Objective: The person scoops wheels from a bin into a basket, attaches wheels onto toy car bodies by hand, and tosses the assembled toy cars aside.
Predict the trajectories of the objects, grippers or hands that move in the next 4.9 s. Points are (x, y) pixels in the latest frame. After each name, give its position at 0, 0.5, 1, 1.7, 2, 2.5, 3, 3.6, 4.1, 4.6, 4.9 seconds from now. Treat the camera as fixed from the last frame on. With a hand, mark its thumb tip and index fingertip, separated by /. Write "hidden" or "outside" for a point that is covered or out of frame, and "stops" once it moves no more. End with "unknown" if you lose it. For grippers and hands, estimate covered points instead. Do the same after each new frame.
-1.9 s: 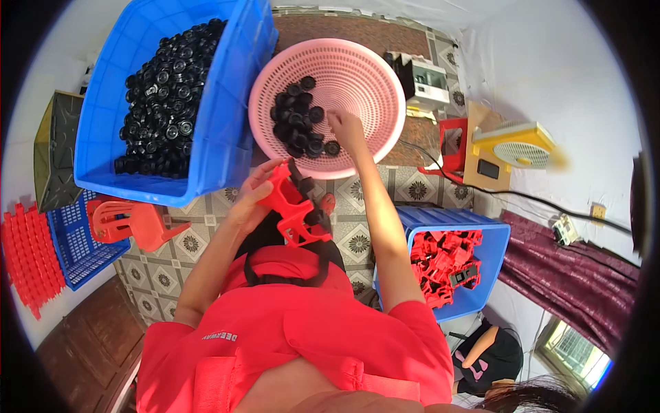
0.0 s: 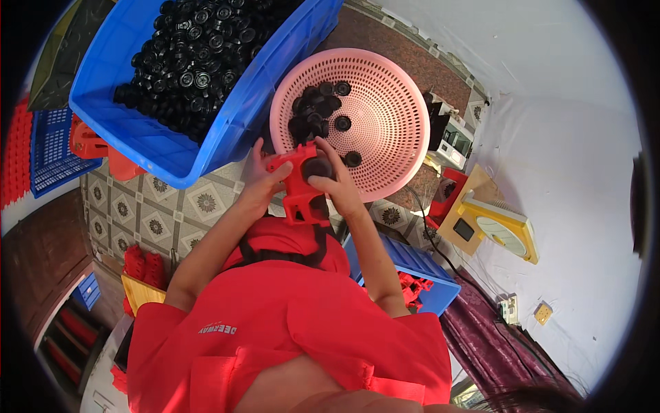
red toy car body: (303, 184) (297, 173) (296, 172) (293, 170) (298, 150) (309, 133) (313, 135) (280, 180) (298, 162) (301, 157) (298, 168)
black toy wheel: (318, 170) (316, 164) (309, 158) (309, 169) (310, 127) (329, 111) (331, 118) hidden hidden hidden hidden
black toy wheel: hidden hidden hidden hidden (342, 119) (333, 152) (333, 163) hidden hidden hidden hidden
black toy wheel: hidden hidden hidden hidden hidden hidden hidden hidden hidden (326, 142) (321, 157)
left hand: (291, 165)/(275, 144) (307, 173)/(273, 134) (299, 167)/(268, 139) (307, 169)/(268, 127) (302, 131)/(286, 112) (323, 114)/(280, 93) (330, 158)/(291, 107) (259, 126)/(311, 141) (294, 144)/(295, 127) (311, 147)/(293, 119) (308, 165)/(294, 122)
right hand: (311, 180)/(317, 138) (311, 164)/(310, 126) (302, 157)/(304, 126) (312, 158)/(309, 125) (342, 132)/(339, 114) (342, 150)/(340, 136) (336, 155)/(344, 124) (318, 198)/(300, 159) (362, 103)/(367, 92) (321, 141)/(328, 130) (317, 151)/(326, 121)

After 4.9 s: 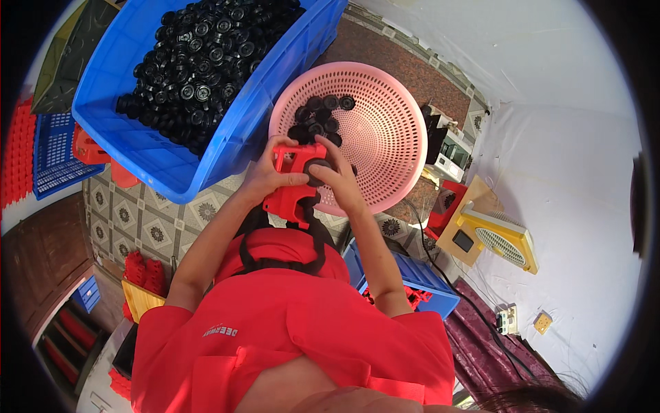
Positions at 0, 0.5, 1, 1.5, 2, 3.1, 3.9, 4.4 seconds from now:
red toy car body: (295, 183) (292, 177) (300, 142) (311, 134) (131, 123) hidden hidden hidden
red toy car body: hidden hidden hidden hidden hidden (405, 304) (375, 284) (273, 203)
black toy wheel: (318, 172) (304, 168) (311, 122) (336, 108) (128, 89) hidden hidden hidden
black toy wheel: hidden (329, 121) (356, 120) (343, 158) (159, 132) hidden hidden hidden
left hand: (305, 180)/(291, 138) (304, 174)/(279, 140) (310, 128)/(278, 108) (325, 126)/(270, 93) (139, 147)/(118, 96) (333, 295)/(345, 270) (366, 280)/(374, 256) (253, 186)/(280, 173)
right hand: (313, 167)/(324, 137) (326, 122)/(330, 105) (358, 121)/(358, 105) (340, 156)/(352, 115) (193, 167)/(201, 86) (400, 293)/(408, 313) (372, 307)/(384, 290) (343, 140)/(350, 138)

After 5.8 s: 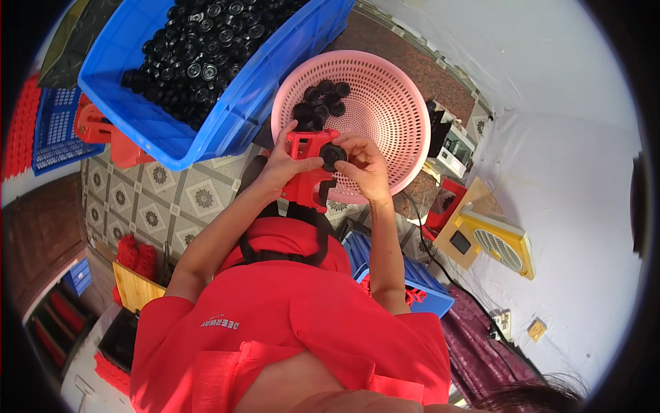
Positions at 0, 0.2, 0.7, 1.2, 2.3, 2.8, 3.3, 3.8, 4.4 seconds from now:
red toy car body: (308, 168) (306, 170) (295, 159) (287, 167) (285, 162) (301, 134) (307, 128) (267, 180) (290, 152)
black toy wheel: (332, 157) (328, 157) (315, 145) (306, 156) (301, 145) (320, 115) (326, 111) hidden hidden
black toy wheel: hidden hidden hidden hidden (339, 113) (325, 153) (328, 153) hidden hidden
left hand: (320, 160)/(296, 124) (317, 163)/(293, 127) (304, 151)/(282, 118) (296, 159)/(276, 127) (292, 148)/(280, 124) (312, 120)/(284, 98) (321, 153)/(277, 101) (253, 124)/(307, 136) (298, 134)/(295, 115)
right hand: (337, 165)/(345, 144) (335, 168)/(340, 146) (324, 155)/(329, 137) (316, 155)/(308, 124) (340, 107)/(349, 100) (326, 157)/(332, 148) (327, 149)/(329, 124) (300, 209)/(283, 169) (349, 154)/(356, 144)

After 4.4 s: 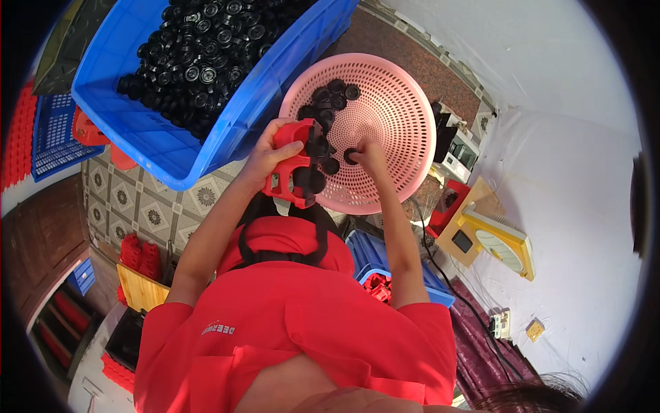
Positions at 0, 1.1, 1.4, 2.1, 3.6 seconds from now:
red toy car body: (294, 162) (291, 179) (296, 151) (327, 122) hidden
black toy wheel: (352, 156) (307, 159) (308, 131) (357, 112) hidden
black toy wheel: hidden (329, 114) (348, 126) (359, 160) hidden
left hand: (301, 144)/(298, 123) (300, 161)/(292, 143) (302, 132)/(290, 114) (336, 163)/(244, 72) (330, 279)/(344, 259)
right hand: (353, 157)/(360, 147) (329, 114)/(339, 107) (351, 125)/(352, 118) (356, 162)/(373, 108) (380, 286)/(385, 297)

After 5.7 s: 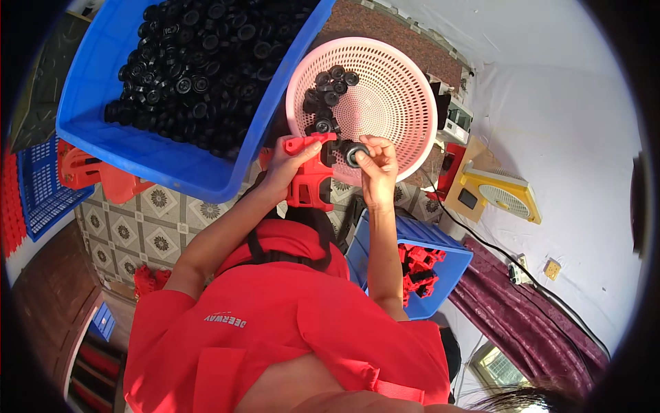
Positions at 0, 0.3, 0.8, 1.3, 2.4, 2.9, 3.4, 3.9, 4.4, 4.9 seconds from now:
red toy car body: (310, 170) (323, 172) (330, 181) (310, 176) (326, 141) (312, 198) (312, 184) (326, 156) (320, 156) (318, 155)
black toy wheel: (355, 154) (346, 159) (345, 169) (322, 156) (336, 119) hidden hidden hidden hidden hidden
black toy wheel: hidden hidden hidden (331, 94) (351, 156) hidden hidden hidden hidden hidden
black toy wheel: hidden hidden hidden hidden hidden hidden (354, 79) (345, 139) (338, 139) (334, 138)
left hand: (317, 145)/(304, 140) (330, 148)/(311, 133) (345, 182)/(308, 143) (323, 164)/(292, 140) (350, 156)/(297, 118) (273, 140)/(323, 139) (295, 162)/(305, 140) (338, 144)/(310, 120) (335, 149)/(302, 123) (331, 148)/(300, 123)
right hand: (366, 147)/(372, 142) (347, 160)/(353, 149) (342, 166)/(332, 146) (326, 94)/(338, 85) (348, 146)/(344, 123) (347, 216)/(330, 182) (347, 104)/(348, 90) (344, 127)/(346, 129) (342, 126)/(349, 131) (329, 127)/(343, 128)

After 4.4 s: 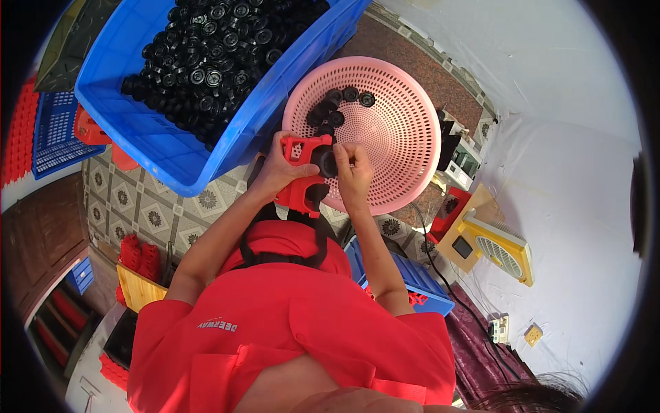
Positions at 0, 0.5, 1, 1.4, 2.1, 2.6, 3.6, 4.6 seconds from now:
red toy car body: (304, 173) (303, 172) (303, 172) (303, 170) (319, 142) (354, 141) hidden hidden
black toy wheel: (326, 160) (321, 158) (322, 159) (320, 155) (336, 123) (383, 125) hidden hidden
black toy wheel: hidden hidden hidden hidden (361, 152) (370, 174) hidden hidden
left hand: (319, 170)/(296, 137) (317, 167)/(295, 136) (320, 164)/(300, 134) (312, 158)/(295, 138) (332, 128)/(306, 108) (352, 177)/(306, 100) unknown
right hand: (332, 147)/(340, 154) (319, 146)/(334, 150) (317, 145)/(332, 134) (336, 122)/(340, 110) (361, 150)/(366, 140) (369, 175)/(382, 131) (231, 195)/(241, 174) (359, 308)/(365, 313)

